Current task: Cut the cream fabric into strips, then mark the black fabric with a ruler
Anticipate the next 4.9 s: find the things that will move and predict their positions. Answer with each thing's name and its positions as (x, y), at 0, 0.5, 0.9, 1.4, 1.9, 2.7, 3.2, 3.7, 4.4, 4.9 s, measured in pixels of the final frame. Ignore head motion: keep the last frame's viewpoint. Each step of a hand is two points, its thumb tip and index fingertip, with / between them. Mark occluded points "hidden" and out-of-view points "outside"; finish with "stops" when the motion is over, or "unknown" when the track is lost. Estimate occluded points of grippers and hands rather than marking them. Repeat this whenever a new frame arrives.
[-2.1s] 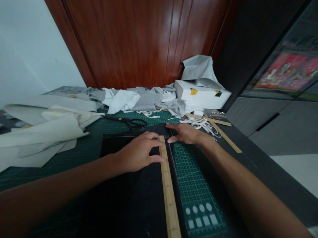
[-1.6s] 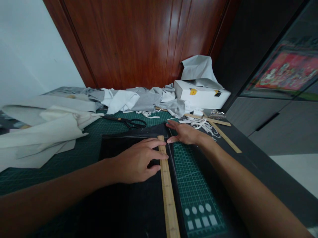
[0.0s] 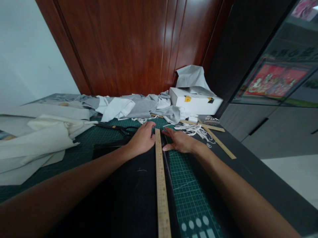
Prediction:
left hand: (153, 135)/(157, 127) (158, 133)/(156, 129) (159, 134)/(157, 129) (161, 132)/(158, 127) (156, 131)/(158, 130) (159, 132)/(160, 131) (161, 139)/(162, 132) (160, 137)/(161, 135) (161, 146)/(162, 137) (159, 152)/(163, 137)

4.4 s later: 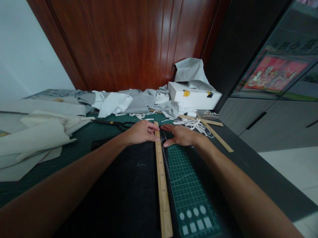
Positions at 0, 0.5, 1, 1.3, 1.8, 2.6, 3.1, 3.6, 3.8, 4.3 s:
left hand: (160, 141)/(161, 132) (158, 147)/(161, 132) (158, 148)/(160, 132) (158, 148)/(160, 132) (158, 149)/(160, 133) (159, 147)/(162, 133) (160, 147)/(162, 133) (160, 149)/(162, 134) stops

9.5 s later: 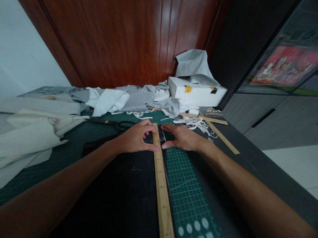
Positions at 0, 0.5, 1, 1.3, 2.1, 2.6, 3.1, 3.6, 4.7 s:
small white tailor's chalk: hidden hidden hidden hidden (161, 124) (160, 135) (159, 135) (159, 137) (157, 135)
right hand: (162, 148)/(159, 127) (162, 148)/(160, 127) (162, 149)/(159, 127) (162, 143)/(162, 125) (160, 127)/(160, 126) (160, 138)/(160, 135) (157, 137)/(159, 135) (159, 141)/(159, 137) (155, 139)/(158, 137)

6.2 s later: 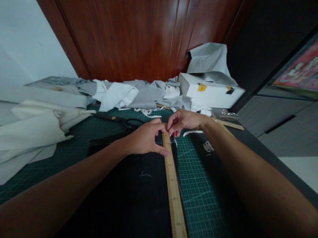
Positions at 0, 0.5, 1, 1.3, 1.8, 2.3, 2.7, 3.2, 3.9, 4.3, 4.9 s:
long wooden ruler: (171, 175) (171, 174) (171, 175) (171, 175) (171, 174) (171, 175) (171, 179) (174, 176) (215, 150) (181, 138) (187, 190)
black fabric piece: (130, 201) (130, 201) (130, 201) (130, 201) (130, 201) (130, 201) (130, 201) (130, 201) (142, 221) (112, 205) (62, 207)
small white tailor's chalk: (168, 132) (167, 125) (168, 121) (170, 121) (169, 129) hidden hidden hidden hidden hidden hidden
left hand: (171, 158)/(167, 138) (171, 157)/(166, 137) (170, 157)/(166, 138) (170, 157)/(166, 137) (169, 157)/(168, 136) (170, 158)/(166, 138) (168, 156)/(168, 139) outside/(145, 206) unknown
right hand: (170, 135)/(169, 131) (168, 127)/(168, 122) (167, 122)/(168, 118) (169, 123)/(169, 118) (168, 130)/(168, 127) (173, 111)/(173, 113) (179, 152)/(186, 151) (168, 169)/(171, 160) (187, 142)/(187, 137) (167, 135)/(169, 130) (162, 197)/(171, 200)

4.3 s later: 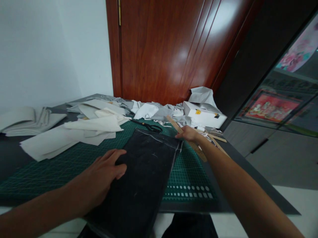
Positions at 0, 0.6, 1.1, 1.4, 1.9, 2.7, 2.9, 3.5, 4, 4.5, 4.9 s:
long wooden ruler: (185, 138) (189, 153) (175, 144) (167, 139) (184, 144) (193, 145) (195, 147) (198, 153) (199, 159) (202, 171) (206, 172)
black fabric piece: (139, 175) (118, 164) (115, 165) (113, 167) (119, 168) (128, 163) (128, 163) (129, 164) stops
left hand: (102, 186)/(116, 183) (123, 147)/(130, 146) (148, 175)/(160, 161) (144, 182)/(162, 167) (154, 180)/(167, 169) (178, 169)/(178, 165) (178, 168)/(182, 160) (179, 168)/(185, 154) (181, 167)/(184, 152) (181, 166)/(185, 153) (185, 157)/(184, 150)
right hand: (177, 134)/(178, 133) (176, 156)/(181, 158) unknown

